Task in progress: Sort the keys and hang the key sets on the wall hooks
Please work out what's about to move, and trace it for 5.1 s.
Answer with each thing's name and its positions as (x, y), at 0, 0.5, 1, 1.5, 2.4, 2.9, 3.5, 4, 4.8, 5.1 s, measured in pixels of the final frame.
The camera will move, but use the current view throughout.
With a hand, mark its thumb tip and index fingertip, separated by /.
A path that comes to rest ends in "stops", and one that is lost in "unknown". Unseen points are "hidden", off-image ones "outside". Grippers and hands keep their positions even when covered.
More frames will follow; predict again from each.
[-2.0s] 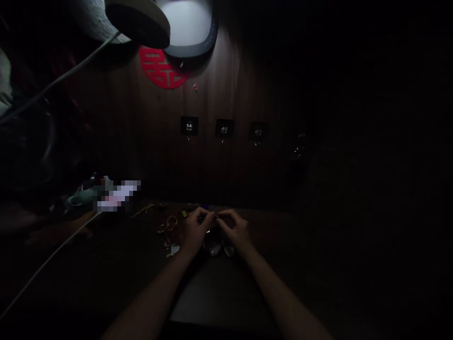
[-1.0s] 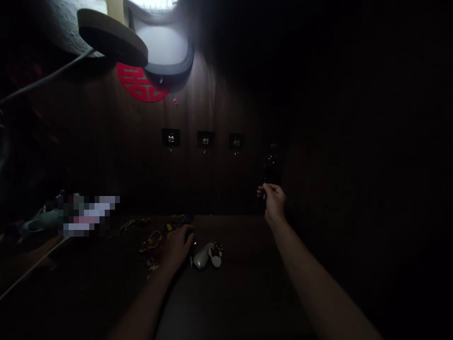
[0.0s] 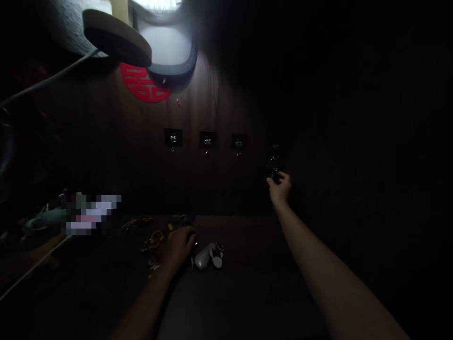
key ring with white fobs: (209, 256) (209, 256) (209, 256) (209, 256) (204, 251) (202, 251) (201, 250) (208, 244) (209, 239) (230, 221)
left hand: (193, 236)/(197, 235) (193, 236)/(196, 234) (193, 237)/(196, 235) (193, 235)/(197, 230) (205, 239)/(207, 234) (203, 234)/(205, 235) (200, 230)/(202, 233) (204, 232)/(206, 230) (202, 229)/(205, 230) (197, 231)/(201, 230)
right hand: (268, 178)/(276, 173) (247, 211)/(251, 206) (222, 235)/(218, 231) (220, 246)/(212, 247) (212, 232)/(214, 235) (210, 234)/(206, 228) (210, 234)/(208, 235) (214, 228)/(214, 231) (215, 226)/(216, 230) (234, 214)/(234, 216)

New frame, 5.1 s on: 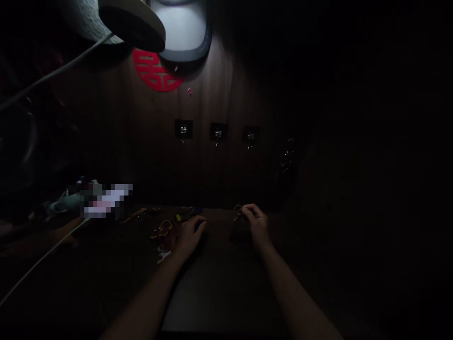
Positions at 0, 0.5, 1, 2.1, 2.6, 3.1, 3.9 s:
key ring with white fobs: (239, 215) (266, 202) (291, 170) (285, 169) stops
right hand: (243, 208)/(243, 211) (273, 190)/(273, 194) (302, 159)/(301, 161) (290, 167)/(293, 167) (284, 169)/(298, 167) (297, 172)/(307, 167) (252, 211)/(255, 206)

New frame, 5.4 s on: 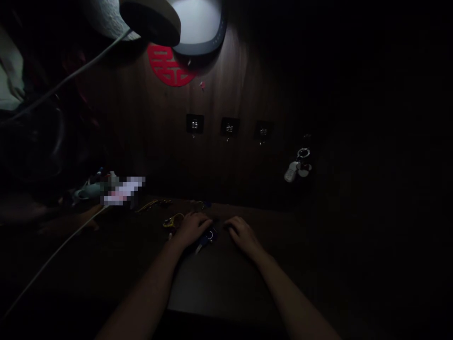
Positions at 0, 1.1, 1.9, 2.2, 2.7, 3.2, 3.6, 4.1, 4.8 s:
small key ring with blue fob: (205, 205) (205, 205) (205, 205) (205, 206) (207, 206) (228, 209) (232, 212) (232, 213) (194, 144)
key set with yellow ring: (174, 222) (158, 226) stops
left hand: (212, 221)/(213, 224) (195, 211)/(193, 204) (208, 207)/(207, 201) (215, 214)/(213, 208) (213, 216)/(212, 208) (227, 209)/(225, 204) (230, 211)/(231, 207) (231, 209)/(231, 210) (194, 136)/(193, 141)
right hand: (231, 228)/(223, 225) (233, 221)/(228, 221) (232, 221)/(228, 221) (231, 221)/(227, 221) (233, 221)/(228, 222) (231, 214)/(228, 211) (234, 214)/(232, 212) stops

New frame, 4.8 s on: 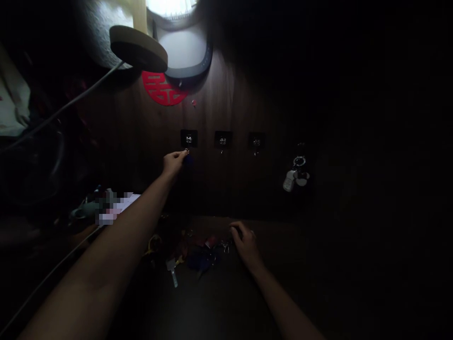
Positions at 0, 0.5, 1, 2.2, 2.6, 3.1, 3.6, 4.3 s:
dark red key set: (210, 243) (210, 243) (210, 243) (209, 237) (207, 238) (206, 233) (205, 222) (200, 226)
silver key with red tag: (224, 246) (224, 246) (224, 246) (223, 241) (227, 239) (229, 233) (236, 235) (236, 236)
left hand: (188, 151)/(187, 155) (188, 165)/(189, 167) (193, 206)/(194, 206) (203, 235)/(208, 232) (206, 242)/(210, 234) (207, 234)/(210, 233) (203, 221)/(207, 221) (202, 223)/(203, 228)
right hand: (233, 228)/(229, 227) (234, 228)/(230, 227) (233, 228)/(230, 227) (227, 243)/(222, 241) (231, 237)/(232, 237) (231, 234)/(228, 233) (238, 223)/(238, 223) (241, 221)/(241, 219)

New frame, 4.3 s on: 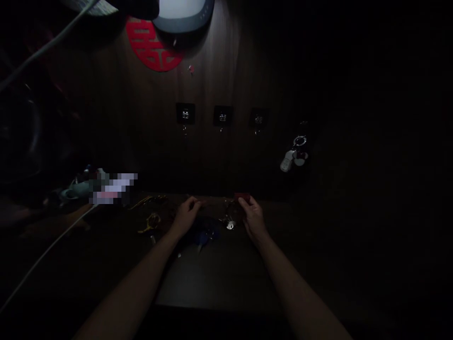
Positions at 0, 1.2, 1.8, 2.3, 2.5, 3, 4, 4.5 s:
dark red key set: (199, 204) (213, 209) (212, 208) (213, 212) (208, 209) (201, 211) (202, 199) (186, 180)
left hand: (200, 201)/(201, 206) (215, 209)/(215, 209) (211, 204)/(212, 208) (214, 210)/(213, 215) (209, 205)/(210, 208) (202, 208)/(204, 209) (196, 189)/(204, 195) (182, 169)/(184, 165)
right hand: (239, 198)/(239, 197) (228, 204)/(227, 203) (227, 206)/(227, 204) (229, 205)/(228, 203) (233, 203)/(233, 202) (237, 200)/(238, 199) (222, 209)/(223, 208) (229, 204)/(229, 205)

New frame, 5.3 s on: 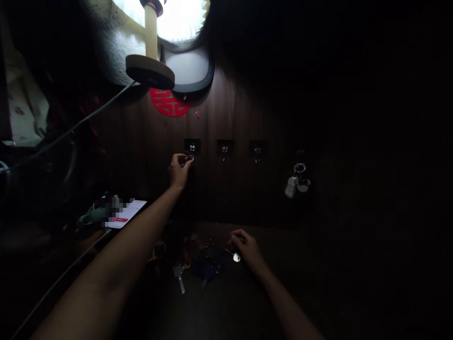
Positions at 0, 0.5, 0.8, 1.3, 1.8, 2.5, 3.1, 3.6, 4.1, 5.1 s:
silver key with red tag: (235, 249) (235, 250) (235, 251) (234, 252) (235, 250) (252, 244) (254, 250) stops
blue-headed key set: (207, 270) (207, 270) (207, 270) (207, 270) (207, 270) (207, 270) (207, 270) (207, 270) (218, 260) (225, 280)
left hand: (192, 161)/(186, 157) (193, 174)/(186, 168) (196, 189)/(188, 181) (200, 222)/(195, 213) (209, 244)/(213, 237) (214, 257)/(218, 259) (203, 231)/(205, 231) (198, 231)/(202, 226) (214, 244)/(220, 242) (211, 257)/(214, 253)
right hand: (231, 234)/(232, 237) (230, 234)/(232, 237) (230, 235)/(231, 238) (230, 236)/(230, 238) (235, 238)/(234, 239) (255, 230)/(253, 231) (230, 245)/(225, 245) (224, 268)/(220, 260) (229, 243)/(231, 241) (227, 253)/(229, 253)

